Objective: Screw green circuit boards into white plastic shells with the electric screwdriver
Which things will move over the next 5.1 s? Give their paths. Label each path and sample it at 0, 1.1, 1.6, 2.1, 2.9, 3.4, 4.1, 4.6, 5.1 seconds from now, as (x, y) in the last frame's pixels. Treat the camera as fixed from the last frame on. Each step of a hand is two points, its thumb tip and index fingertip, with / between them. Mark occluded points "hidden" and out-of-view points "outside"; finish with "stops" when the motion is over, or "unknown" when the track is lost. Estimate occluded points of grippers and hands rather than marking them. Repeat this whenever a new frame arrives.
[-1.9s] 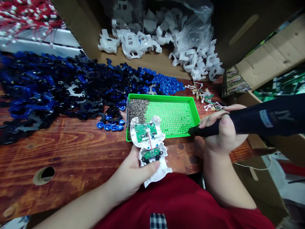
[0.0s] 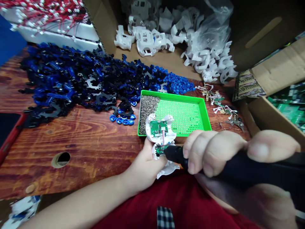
dark blue electric screwdriver: (253, 169) (262, 118) (257, 150) (250, 199) (256, 217) (304, 168) outside stops
white plastic shell with two wired circuit boards: (162, 144) (163, 143) (164, 144) (167, 149) (165, 152) (168, 155) (189, 181) (193, 180) (199, 180)
left hand: (172, 153)/(165, 134) (172, 154)/(166, 131) (173, 156)/(167, 134) (175, 167)/(170, 136) (178, 170)/(171, 137) (175, 179)/(175, 150) (193, 197)/(193, 161) (196, 196)/(202, 175) (198, 195)/(209, 169)

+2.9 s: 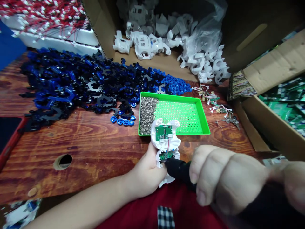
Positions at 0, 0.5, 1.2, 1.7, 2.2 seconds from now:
dark blue electric screwdriver: (248, 197) (290, 156) outside stops
white plastic shell with two wired circuit boards: (166, 149) (169, 152) (190, 175) (193, 174) (198, 174)
left hand: (179, 165)/(170, 136) (176, 174)/(175, 148) (194, 191)/(192, 157) (197, 189)/(202, 170) (199, 188)/(207, 164)
right hand: (237, 201)/(255, 216) outside/(298, 137) (215, 185)/(204, 181) (221, 201)/(206, 187) (220, 186)/(213, 183)

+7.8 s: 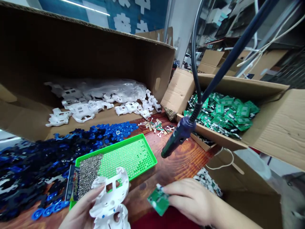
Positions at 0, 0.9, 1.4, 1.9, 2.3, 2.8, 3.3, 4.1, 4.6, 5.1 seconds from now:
white plastic shell: (111, 205) (97, 218) (109, 217) (105, 221) (106, 218) (106, 222) (105, 222) (105, 220) (90, 215) (89, 210)
green rectangular circuit board: (159, 200) (146, 192) (115, 196) (110, 193) (107, 192) (107, 196) (104, 198) (104, 196) (88, 193) (84, 191)
left hand: (108, 190)/(114, 181) (95, 222)/(105, 193) (115, 213)/(112, 183) (114, 219)/(109, 190) (104, 201)/(110, 187) (104, 200)/(111, 190) (100, 203)/(107, 190) (109, 204)/(110, 189) (92, 198)/(96, 188) (83, 203)/(91, 185)
right hand: (177, 210)/(168, 206) (154, 195)/(154, 193) (130, 209)/(125, 205) (120, 203)/(119, 200) (118, 205)/(114, 202) (117, 210)/(113, 206) (127, 194)/(126, 182) (110, 198)/(122, 185) (120, 138)/(123, 136) (116, 138)/(118, 133)

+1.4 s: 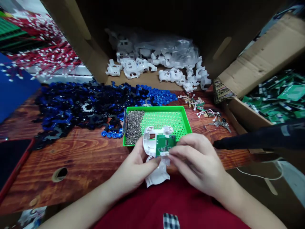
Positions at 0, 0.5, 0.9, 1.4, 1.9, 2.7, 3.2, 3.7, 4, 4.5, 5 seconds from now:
white plastic shell: (157, 156) (155, 157) (154, 156) (153, 159) (153, 158) (152, 157) (140, 148) (139, 144) (140, 146) (142, 146) (143, 148)
green rectangular circuit board: (165, 144) (157, 141) (155, 138) (154, 141) (153, 142) (151, 141) (140, 132) (136, 130) (138, 131) (140, 130) (142, 133)
small blue plastic insert: hidden hidden hidden hidden hidden hidden hidden hidden (145, 137) (144, 149) (145, 152)
left hand: (164, 156)/(158, 134) (162, 160)/(159, 138) (153, 143)/(157, 136) (153, 143)/(157, 139) (150, 144)/(154, 137) (157, 147)/(155, 137) (143, 137)/(144, 132) (137, 137)/(140, 128) (136, 140)/(140, 126) (142, 162)/(142, 126) (148, 158)/(145, 126)
right hand: (177, 160)/(175, 155) (166, 151)/(164, 149) (163, 152)/(158, 148) (162, 155)/(158, 150) (173, 148)/(174, 138) (157, 144)/(165, 139) (162, 99)/(164, 99) (158, 99)/(160, 94) (147, 146)/(143, 138) (150, 159)/(146, 154) (159, 165)/(147, 156)

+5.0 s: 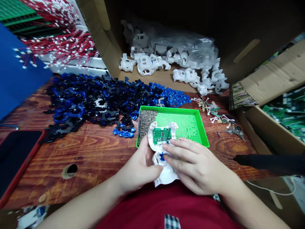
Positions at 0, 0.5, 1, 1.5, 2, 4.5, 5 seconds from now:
white plastic shell: (163, 153) (163, 154) (159, 152) (162, 151) (166, 140) hidden hidden
green rectangular circuit board: (162, 135) (162, 137) (157, 134) (158, 135) (155, 129) hidden hidden
small blue plastic insert: (163, 156) (161, 159) (156, 155) (158, 155) (164, 144) hidden hidden
left hand: (171, 166)/(165, 129) (170, 159)/(161, 132) (172, 157)/(162, 140) (177, 162)/(165, 142) (170, 153)/(158, 131) outside unknown
right hand: (177, 172)/(165, 160) (177, 174)/(170, 162) (214, 149)/(216, 139) (215, 114)/(218, 111) (208, 112)/(213, 110) unknown

